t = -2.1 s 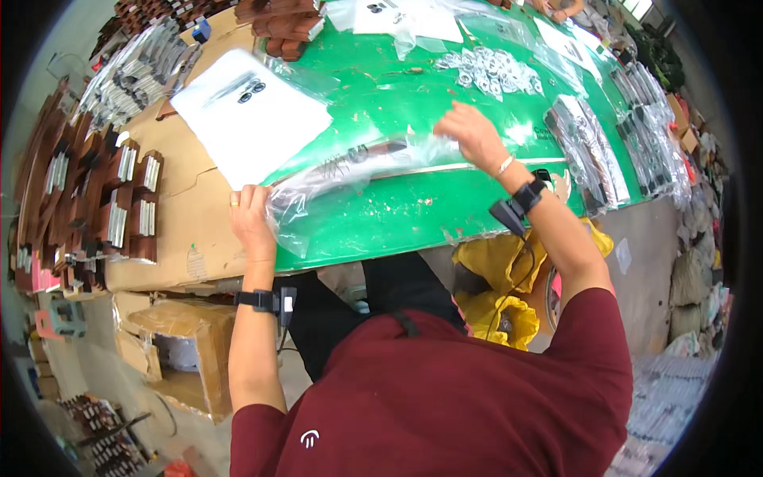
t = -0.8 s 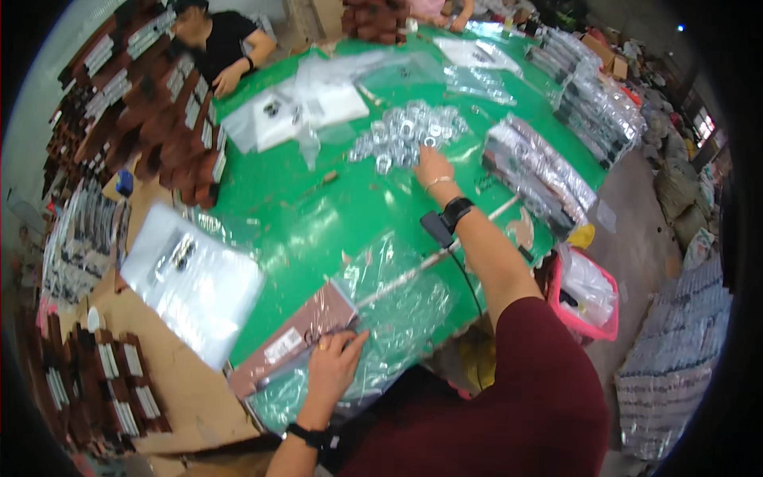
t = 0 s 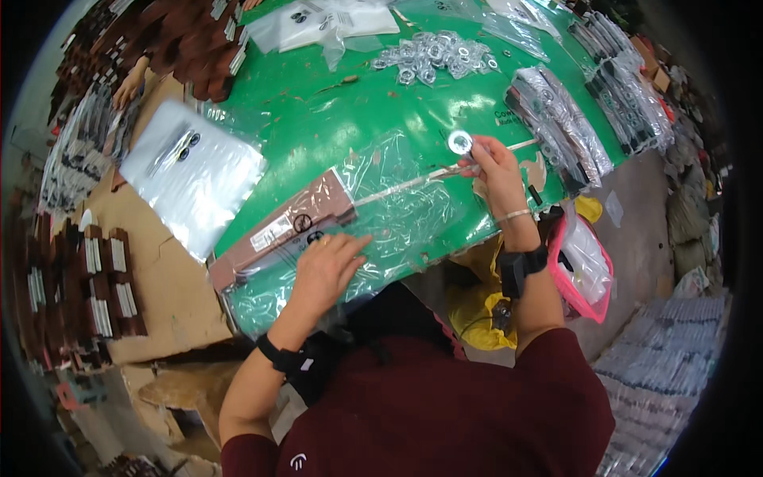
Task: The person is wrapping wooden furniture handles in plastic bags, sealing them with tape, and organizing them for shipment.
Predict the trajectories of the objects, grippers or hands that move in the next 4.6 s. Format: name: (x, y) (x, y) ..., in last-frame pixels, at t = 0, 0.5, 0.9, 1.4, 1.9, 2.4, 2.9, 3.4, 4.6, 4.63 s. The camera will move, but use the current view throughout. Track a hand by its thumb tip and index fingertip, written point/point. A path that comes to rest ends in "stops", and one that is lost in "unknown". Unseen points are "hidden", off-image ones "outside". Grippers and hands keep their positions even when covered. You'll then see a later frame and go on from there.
small metal washer packet: (460, 142) (433, 228) (389, 242) (335, 260) (286, 276) stops
left hand: (359, 261)/(366, 240) (412, 203)/(424, 192) (419, 202)/(418, 195) (440, 221)/(446, 208) (364, 255)/(371, 242) (368, 256)/(379, 235) (369, 254)/(378, 232) (369, 251)/(377, 230) (362, 254)/(364, 236) (358, 262)/(360, 246)
right hand: (471, 145)/(463, 138) (442, 217)/(438, 213) (424, 185)/(422, 189) (391, 201)/(373, 205) (428, 139)/(405, 155) (422, 127)/(428, 103) (409, 155)/(402, 122) (391, 145)/(396, 139) (308, 217)/(313, 209) (310, 215)/(315, 207)

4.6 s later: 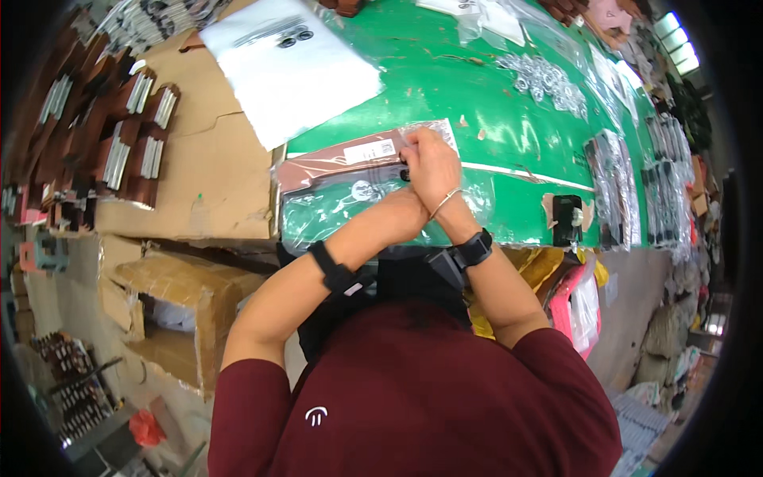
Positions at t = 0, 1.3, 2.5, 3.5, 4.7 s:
left hand: (422, 213)/(428, 200) (415, 141)/(414, 133) (396, 171)/(420, 141) (358, 217)/(358, 168) (403, 163)/(413, 145)
right hand: (397, 149)/(404, 144) (443, 238)/(434, 236) (445, 190)/(443, 184) (421, 151)/(419, 131) (427, 167)/(433, 153)

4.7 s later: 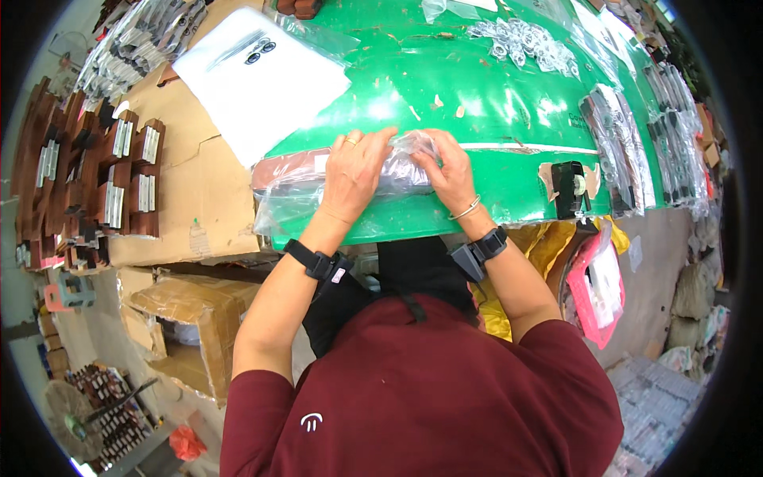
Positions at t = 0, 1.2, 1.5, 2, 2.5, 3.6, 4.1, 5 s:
wooden handles in clear plastic bag: (341, 173) (342, 175) (343, 175) (344, 172) (342, 173) (346, 176) (342, 179) (359, 174)
left hand: (387, 156)/(393, 137) (396, 131)/(387, 131) (412, 144)/(396, 128) (401, 136)/(397, 134) (400, 137)/(395, 141) (414, 132)/(407, 132) (410, 134)/(400, 141) (448, 167)/(433, 159)
right hand: (413, 156)/(417, 141) (417, 126)/(425, 130) (418, 124)/(427, 125) (418, 119)/(418, 118) (412, 165)/(425, 142) (417, 203)/(413, 131) (412, 205)/(420, 119) (425, 189)/(452, 119)

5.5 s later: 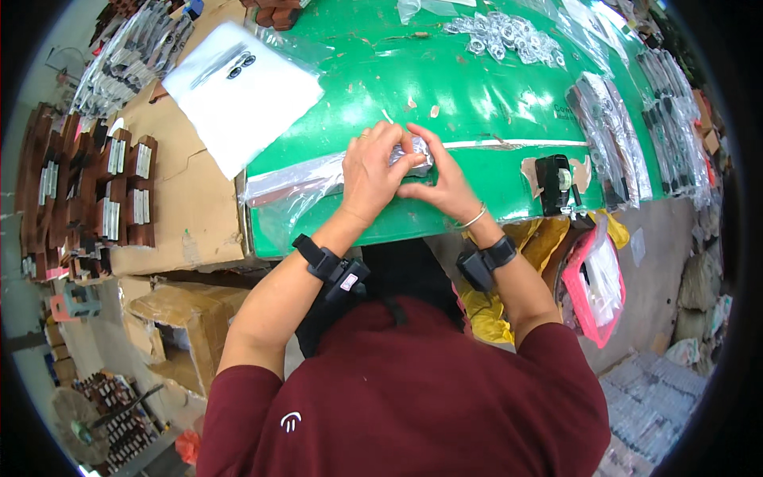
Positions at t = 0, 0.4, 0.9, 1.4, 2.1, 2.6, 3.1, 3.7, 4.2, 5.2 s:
wooden handles in clear plastic bag: (334, 175) (332, 173) (330, 176) (330, 171) (346, 173) (344, 173) (347, 171) (343, 176) (338, 199) (342, 185)
piece of clear tape: hidden hidden hidden hidden hidden hidden (569, 217) (496, 205) (420, 155) (422, 156)
left hand: (418, 159)/(403, 149) (410, 149)/(405, 137) (410, 171)/(410, 153) (388, 178)/(406, 155) (382, 169)/(397, 149) (380, 167)/(394, 149) (378, 165)/(393, 147) (389, 172)/(404, 151) (400, 186)/(421, 169) (402, 173)/(412, 153)
right hand: (401, 179)/(412, 129) (418, 145)/(405, 134) (420, 139)/(409, 137) (416, 137)/(405, 136) (553, 202)/(573, 196) (550, 187)/(567, 182) (565, 229)/(569, 222) (496, 209)/(495, 208) (421, 154)/(428, 156) (428, 162)/(427, 154)

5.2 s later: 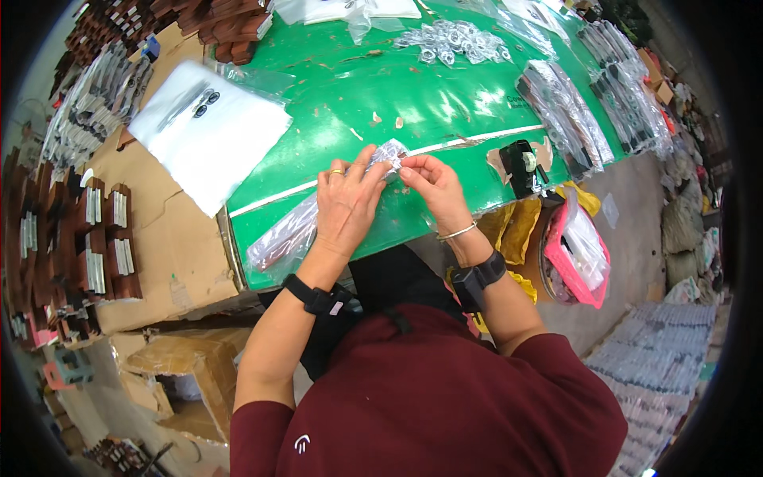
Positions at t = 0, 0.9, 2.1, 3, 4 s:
wooden handles in clear plastic bag: (324, 206) (325, 204) (313, 198) (336, 180) (378, 167)
left hand: (379, 185)/(386, 165) (376, 183)/(362, 162) (286, 236)/(243, 213) (290, 227)/(288, 226) (338, 238)/(330, 239)
right hand: (402, 171)/(400, 163) (391, 177)/(403, 166) (375, 175)/(350, 138) (405, 138)/(384, 119) (524, 184)/(543, 169)

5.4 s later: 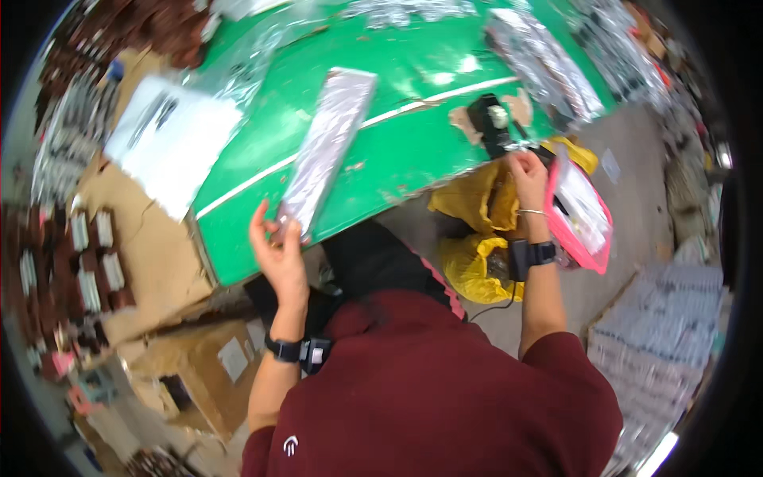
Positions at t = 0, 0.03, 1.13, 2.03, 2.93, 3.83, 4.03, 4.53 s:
piece of clear tape: (511, 150) (509, 156) (306, 202) (311, 217) hidden hidden hidden hidden
piece of clear tape: hidden hidden hidden hidden hidden (514, 152) (506, 158) (368, 148)
left hand: (294, 224)/(264, 204) (297, 223)/(267, 203) (311, 218)/(286, 198) (302, 221)/(296, 206) (289, 215)/(268, 189) (329, 164)/(308, 121) (329, 163)/(308, 120) (336, 163)/(302, 118)
right hand: (506, 156)/(507, 156) (503, 163)/(504, 162) (310, 202)/(323, 201) (332, 218)/(341, 200) (443, 157)/(455, 147) (516, 159)/(521, 153) (506, 163)/(507, 162) (373, 149)/(375, 147)

